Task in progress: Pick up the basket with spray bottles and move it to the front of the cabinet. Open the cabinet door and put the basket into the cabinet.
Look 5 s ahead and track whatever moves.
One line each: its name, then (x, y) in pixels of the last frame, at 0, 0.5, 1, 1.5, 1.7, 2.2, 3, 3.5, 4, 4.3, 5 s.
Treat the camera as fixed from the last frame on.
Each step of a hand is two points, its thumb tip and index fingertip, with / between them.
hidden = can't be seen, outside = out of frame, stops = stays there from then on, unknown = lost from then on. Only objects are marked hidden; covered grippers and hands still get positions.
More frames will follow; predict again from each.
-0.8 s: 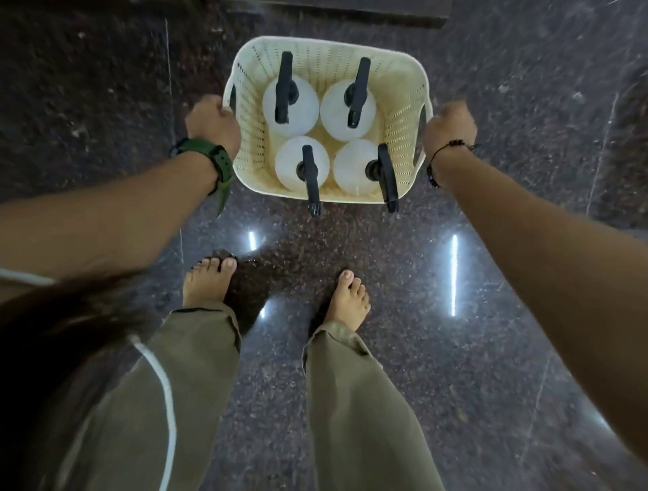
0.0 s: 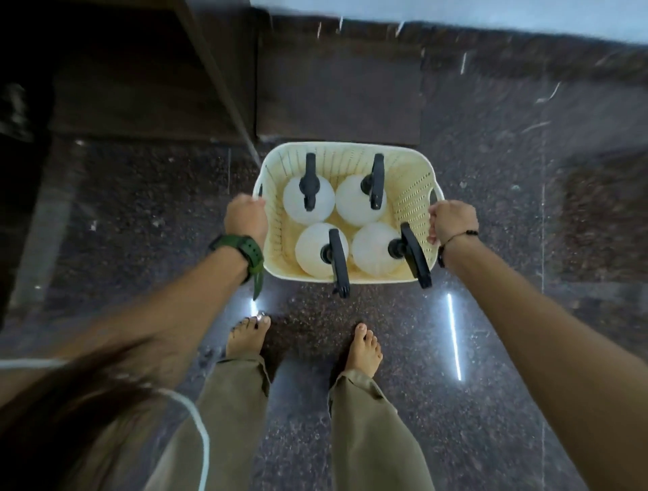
cream plastic basket with spray bottles: (347, 213) outside hidden hidden outside (30, 182) (90, 180) (102, 146) (114, 103) (116, 83) (117, 39)
left hand: (253, 185)/(262, 197) outside unknown
right hand: (436, 213)/(425, 212) outside unknown

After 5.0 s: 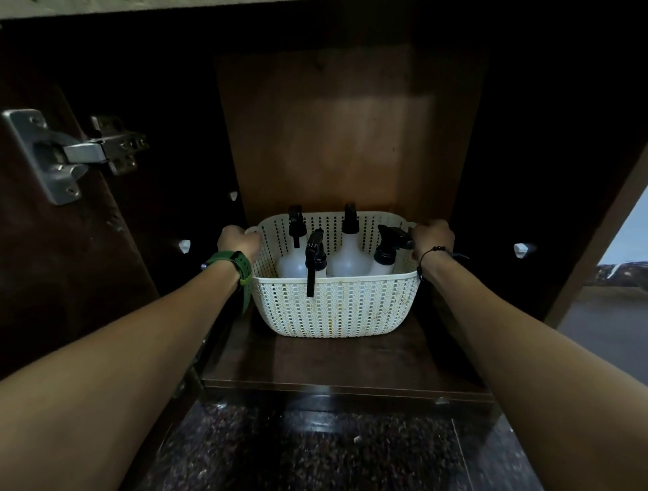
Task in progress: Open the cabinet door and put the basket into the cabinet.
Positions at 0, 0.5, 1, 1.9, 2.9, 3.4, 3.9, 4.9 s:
cream plastic basket with spray bottles: (334, 275) (334, 270) (335, 268) (325, 225) (325, 225) (325, 225) (325, 225) hidden
dark brown cabinet door: (61, 263) (61, 263) (61, 263) (61, 263) (113, 425) (135, 434) (248, 404) (322, 338)
left hand: (252, 234)/(242, 239) (252, 229)/(251, 236) (272, 225)/(272, 239) (170, 137)/(148, 129) unknown
right hand: (418, 230)/(408, 234) (420, 225)/(413, 235) (420, 216)/(418, 226) (510, 153)/(466, 207) unknown

